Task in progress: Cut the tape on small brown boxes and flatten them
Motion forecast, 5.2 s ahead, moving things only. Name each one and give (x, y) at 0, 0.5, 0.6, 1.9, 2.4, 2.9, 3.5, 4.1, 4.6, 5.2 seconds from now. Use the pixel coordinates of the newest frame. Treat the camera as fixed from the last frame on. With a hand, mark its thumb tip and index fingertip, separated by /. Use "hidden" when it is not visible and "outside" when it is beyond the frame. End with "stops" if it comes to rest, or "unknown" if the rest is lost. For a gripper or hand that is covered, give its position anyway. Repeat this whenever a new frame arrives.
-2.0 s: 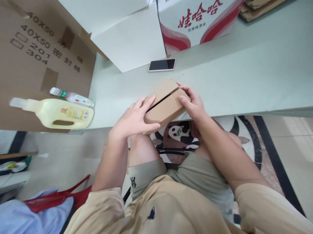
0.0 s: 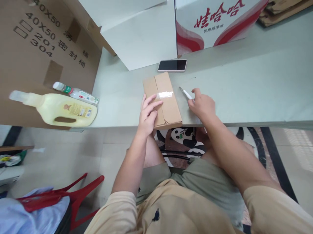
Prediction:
small brown cardboard box: (162, 101) (175, 99) (180, 99) (188, 98) (183, 97) (183, 97) (188, 99) (189, 97) (190, 97) (186, 98)
white utility knife: (187, 95) (224, 81) (227, 81) (230, 86) (204, 109) (203, 111) (245, 98) (239, 86) (239, 87) (231, 83)
left hand: (158, 109)/(161, 103) (174, 113)/(176, 102) (181, 114)/(182, 102) (190, 114)/(191, 101) (190, 115)/(187, 107) (190, 114)/(187, 107) (185, 114)/(184, 106) (186, 113)/(183, 105) (188, 114)/(183, 106) (184, 115)/(179, 106)
right hand: (191, 100)/(191, 93) (234, 84)/(214, 76) (222, 96)/(226, 78) (229, 85)/(225, 83) (201, 112)/(194, 106) (201, 112)/(195, 110) (299, 93)/(250, 98) (286, 77)/(241, 88) (275, 76)/(243, 87) (221, 86)/(223, 81)

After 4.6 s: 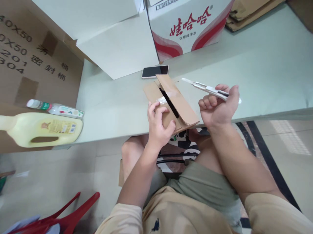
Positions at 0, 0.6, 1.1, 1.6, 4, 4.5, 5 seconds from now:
small brown cardboard box: (172, 104) (168, 105) (158, 107) (161, 109) (170, 108) stops
white utility knife: (213, 91) (207, 87) (191, 94) (192, 91) hidden hidden hidden
left hand: (173, 120)/(167, 112) (169, 122)/(163, 114) (145, 125)/(140, 117) (145, 133)/(137, 119) (183, 130)/(183, 119) stops
right hand: (242, 79)/(217, 91) (199, 91)/(202, 85) (185, 105)/(186, 102) (229, 80)/(217, 97) unknown

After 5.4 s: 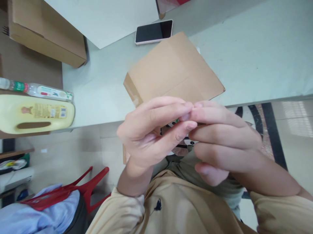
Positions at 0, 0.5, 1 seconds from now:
left hand: (197, 124)/(202, 109) (189, 129)/(176, 108) (192, 128)/(180, 107)
right hand: (207, 164)/(197, 161) (175, 158)/(175, 143) (176, 155)/(175, 142)

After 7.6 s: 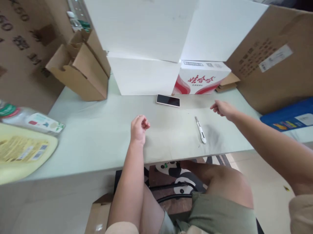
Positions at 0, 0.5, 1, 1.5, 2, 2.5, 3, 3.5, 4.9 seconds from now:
white utility knife: (201, 131) (201, 131) (201, 131) (201, 131) (201, 131) (201, 131) (201, 131) (196, 121) (201, 129)
small brown cardboard box: (81, 75) (81, 75) (93, 82) (182, 128) (176, 128) (165, 111) (162, 117) (150, 116) (161, 115)
left hand: (145, 116)/(144, 120) (114, 124)/(116, 131) (95, 128)/(97, 135) (158, 133)/(162, 128) (166, 122)/(163, 115) (164, 123)/(159, 124) (163, 126)/(165, 124) (150, 129)/(150, 124) (156, 125)/(153, 124)
right hand: (214, 101)/(211, 110) (112, 105)/(106, 94) (95, 87)/(94, 89) (195, 127)/(205, 111) (212, 129)/(201, 122) (202, 135)/(194, 119) (203, 131)/(197, 123) (199, 128)/(198, 125) (194, 133)/(191, 124)

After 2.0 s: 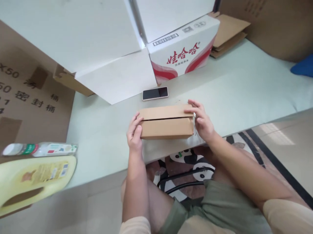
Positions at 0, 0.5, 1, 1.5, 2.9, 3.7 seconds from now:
white utility knife: (197, 117) (197, 117) (197, 117) (188, 108) (199, 113) (199, 113)
small brown cardboard box: (166, 122) (154, 107) (155, 113) (144, 115) (155, 112) (165, 113)
left hand: (140, 126)/(139, 118) (143, 125)/(144, 125) (140, 130)/(148, 124) (131, 135)/(135, 128) (136, 129)/(138, 127) (143, 130)/(143, 132)
right hand: (194, 117)/(185, 111) (185, 128)/(176, 109) (188, 121)/(182, 113) (191, 115)/(191, 112) (184, 124)/(181, 114) (188, 115)/(186, 115)

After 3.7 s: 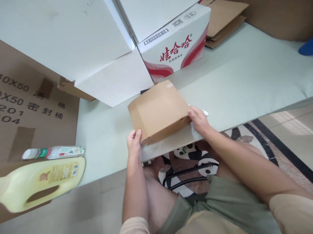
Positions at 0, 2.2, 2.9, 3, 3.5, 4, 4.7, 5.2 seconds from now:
small brown cardboard box: (159, 112) (149, 139) outside (209, 4) (171, 64) stops
left hand: (140, 130)/(141, 131) (129, 142)/(134, 130) (124, 131)/(133, 123) (123, 128)/(132, 121) (120, 130)/(130, 123) (111, 134)/(121, 127) (105, 133)/(110, 132) (90, 152)/(96, 156)
right hand: (182, 112)/(182, 112) (197, 110)/(193, 109) outside outside/(242, 28) (157, 100)/(153, 87) (158, 101)/(156, 90) (144, 112)/(138, 102) (75, 141)/(71, 142)

